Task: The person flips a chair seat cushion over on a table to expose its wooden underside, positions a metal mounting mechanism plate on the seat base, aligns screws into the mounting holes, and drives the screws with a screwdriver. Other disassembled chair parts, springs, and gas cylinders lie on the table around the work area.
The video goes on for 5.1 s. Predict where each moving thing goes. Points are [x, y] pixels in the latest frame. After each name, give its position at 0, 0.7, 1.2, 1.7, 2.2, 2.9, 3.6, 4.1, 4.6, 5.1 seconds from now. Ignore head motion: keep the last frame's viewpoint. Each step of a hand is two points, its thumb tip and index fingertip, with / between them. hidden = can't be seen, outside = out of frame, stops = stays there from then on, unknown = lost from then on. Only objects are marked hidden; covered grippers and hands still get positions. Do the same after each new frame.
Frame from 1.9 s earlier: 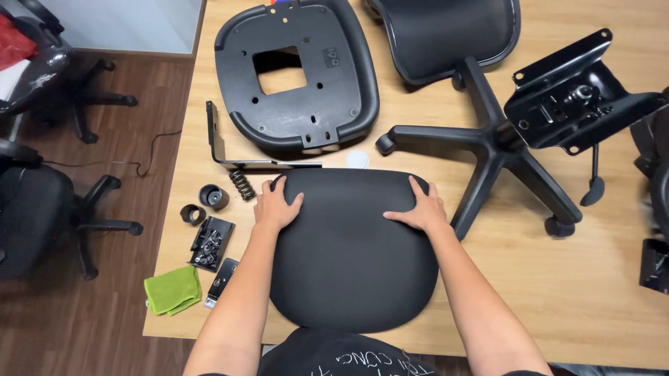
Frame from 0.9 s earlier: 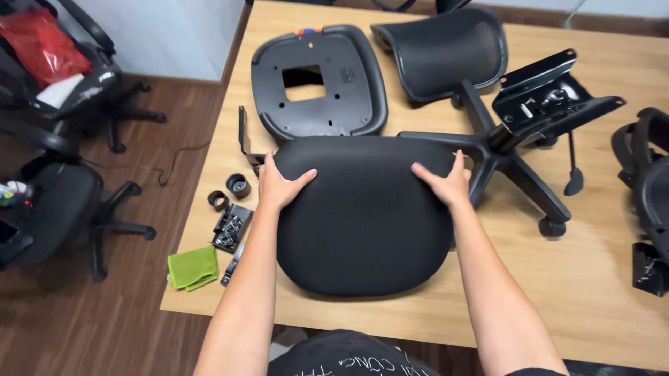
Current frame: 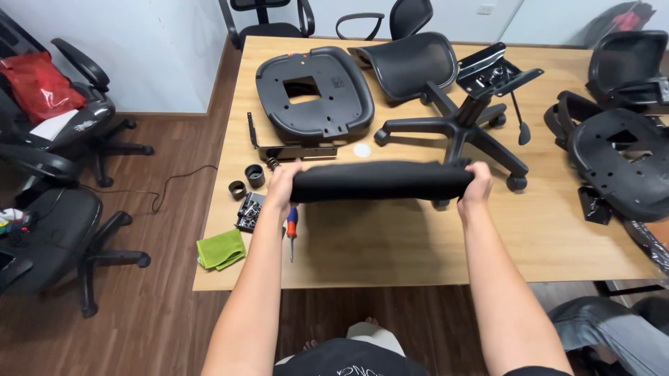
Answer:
black seat cushion with wooden underside: [378, 182] [369, 194] [373, 196] [371, 183] stops
black plastic seat shell with square opening: [314, 94] [314, 94] [314, 94] [314, 94] [314, 94] [317, 87] [333, 79] [319, 110] [355, 148] [370, 190]
left hand: [299, 162]/[296, 169] [332, 221]/[298, 204] [333, 223]/[310, 207] [309, 147]/[305, 147] [284, 111]/[269, 113] [292, 109]/[291, 108] [313, 144]/[310, 137] [295, 179]/[285, 175] [288, 162]/[289, 158] [302, 150]/[299, 144]
right hand: [474, 165]/[470, 167] [422, 205]/[438, 194] [399, 198]/[413, 181] [360, 147]/[361, 148] [330, 119]/[332, 121] [339, 122]/[348, 123] [391, 100]/[384, 101] [399, 140]/[395, 143] [378, 107]/[398, 64] [428, 118]/[434, 119]

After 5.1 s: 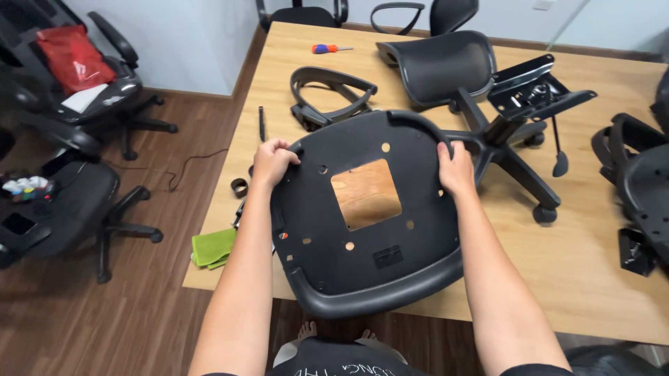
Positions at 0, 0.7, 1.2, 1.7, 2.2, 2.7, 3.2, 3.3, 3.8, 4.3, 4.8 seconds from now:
black plastic seat shell with square opening: [368, 209] [372, 210] [369, 211] [369, 213] [368, 213] [373, 212] [375, 225] [373, 229] [369, 221] [370, 214] [374, 215]
left hand: [294, 161]/[293, 153] [294, 197]/[293, 188] [318, 206]/[293, 191] [317, 205]/[297, 190] [315, 203]/[299, 188] [321, 167]/[304, 161] [320, 160]/[315, 162] [321, 157]/[315, 164] [327, 146]/[315, 164] [324, 159]/[312, 157] [326, 172]/[307, 165]
right hand: [441, 143]/[449, 144] [425, 194]/[456, 182] [406, 212]/[431, 187] [407, 213]/[431, 190] [407, 213]/[428, 189] [417, 179]/[441, 167] [434, 167]/[433, 175] [435, 169]/[432, 180] [424, 159]/[421, 176] [414, 161]/[425, 152] [380, 185]/[398, 167]

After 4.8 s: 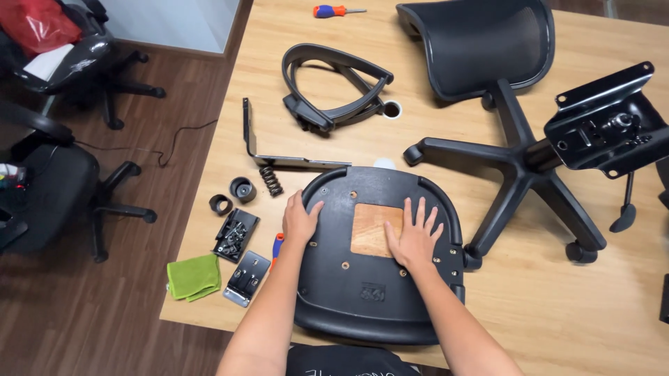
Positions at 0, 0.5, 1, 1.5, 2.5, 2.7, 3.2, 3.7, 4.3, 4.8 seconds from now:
orange and blue screwdriver: [277, 251] [277, 251] [277, 251] [277, 251] [270, 248] [272, 226] [306, 184] [383, 181] [355, 162] [339, 167]
small silver screw: hidden hidden hidden hidden hidden hidden [240, 207] [267, 201] [295, 194] [305, 189]
left hand: [321, 203]/[298, 190] [310, 209]/[298, 192] [299, 200]/[291, 194] [214, 246]/[211, 239] [213, 248]/[212, 249] [211, 231]/[211, 232] [233, 209]/[238, 207] [275, 205]/[282, 206] [295, 196]/[293, 187] [305, 192]/[306, 184]
right hand: [386, 224]/[409, 199] [316, 233]/[321, 197] [303, 228]/[308, 197] [251, 238]/[252, 233] [276, 243]/[266, 235] [281, 224]/[277, 214] [315, 189]/[312, 185] [391, 171]/[395, 173] [335, 166]/[344, 163] [324, 169]/[335, 169]

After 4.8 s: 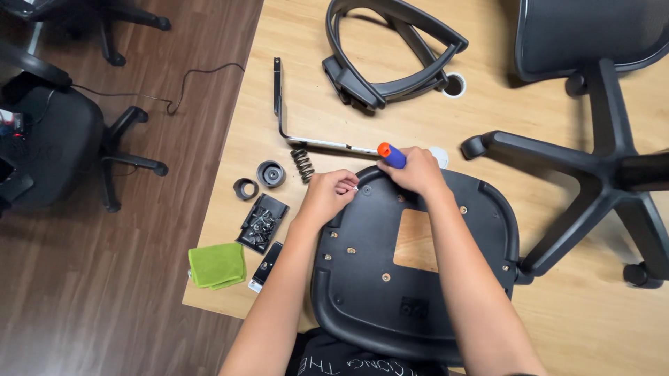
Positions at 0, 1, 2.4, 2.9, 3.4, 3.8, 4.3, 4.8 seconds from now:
orange and blue screwdriver: [395, 159] [389, 166] stops
left hand: [354, 192]/[357, 181] [366, 194]/[366, 184] [364, 193]/[367, 192] [371, 195]/[364, 192] [375, 202]/[367, 185] [372, 190]/[369, 188] [372, 189]/[370, 188] [377, 190]/[366, 189]
right hand: [380, 164]/[391, 162] [378, 185]/[382, 166] [377, 187]/[382, 163] [374, 183]/[383, 163] [373, 181]/[382, 164] stops

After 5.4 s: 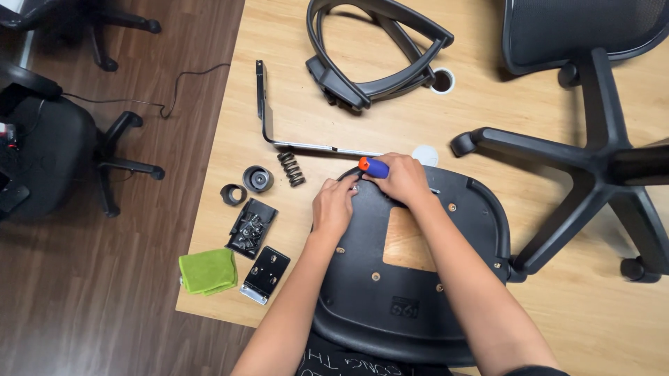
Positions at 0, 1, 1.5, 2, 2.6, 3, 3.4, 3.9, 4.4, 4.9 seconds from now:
orange and blue screwdriver: [378, 169] [383, 171] [383, 171] [383, 171] [383, 176] [393, 155] [371, 159] [369, 169] [355, 183] [348, 189]
left hand: [351, 191]/[357, 181] [358, 194]/[360, 190] [364, 195]/[363, 189] [357, 194]/[361, 183] [363, 194]/[359, 190] [366, 197]/[361, 186] [364, 195]/[361, 186] [365, 194]/[362, 185] [360, 195]/[359, 192] [354, 194]/[351, 195]
right hand: [365, 179]/[373, 164] [372, 182]/[373, 171] [370, 180]/[375, 167] [371, 179]/[376, 166] [369, 185]/[373, 167] [369, 162]/[379, 157] [358, 161]/[364, 155] [353, 179]/[361, 173] [342, 198]/[351, 184] [333, 199]/[349, 182]

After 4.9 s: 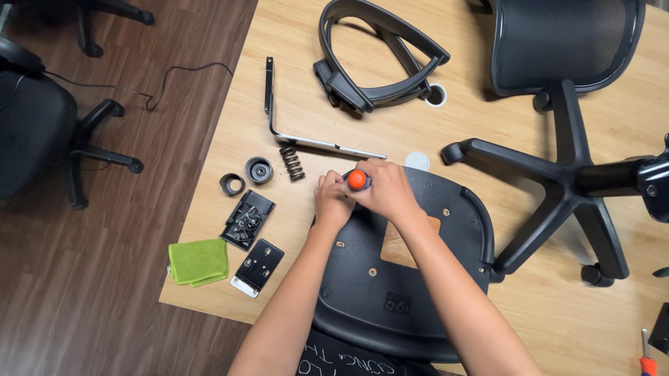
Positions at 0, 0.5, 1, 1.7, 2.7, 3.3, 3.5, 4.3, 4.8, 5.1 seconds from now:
orange and blue screwdriver: [356, 182] [361, 167] [356, 176] [369, 165] [364, 174] [369, 170] [371, 170] [368, 162] stops
left hand: [350, 192]/[348, 192] [354, 183]/[360, 176] [351, 184]/[357, 181] [351, 188]/[346, 173] [352, 189]/[346, 179] [368, 197]/[359, 177] [370, 184]/[365, 169] [369, 177]/[363, 156] stops
right hand: [342, 190]/[357, 175] [357, 189]/[348, 155] [347, 190]/[357, 165] [356, 166]/[383, 158] [374, 183]/[349, 161] [355, 182]/[374, 157] [361, 186]/[356, 157] [356, 178]/[361, 152] stops

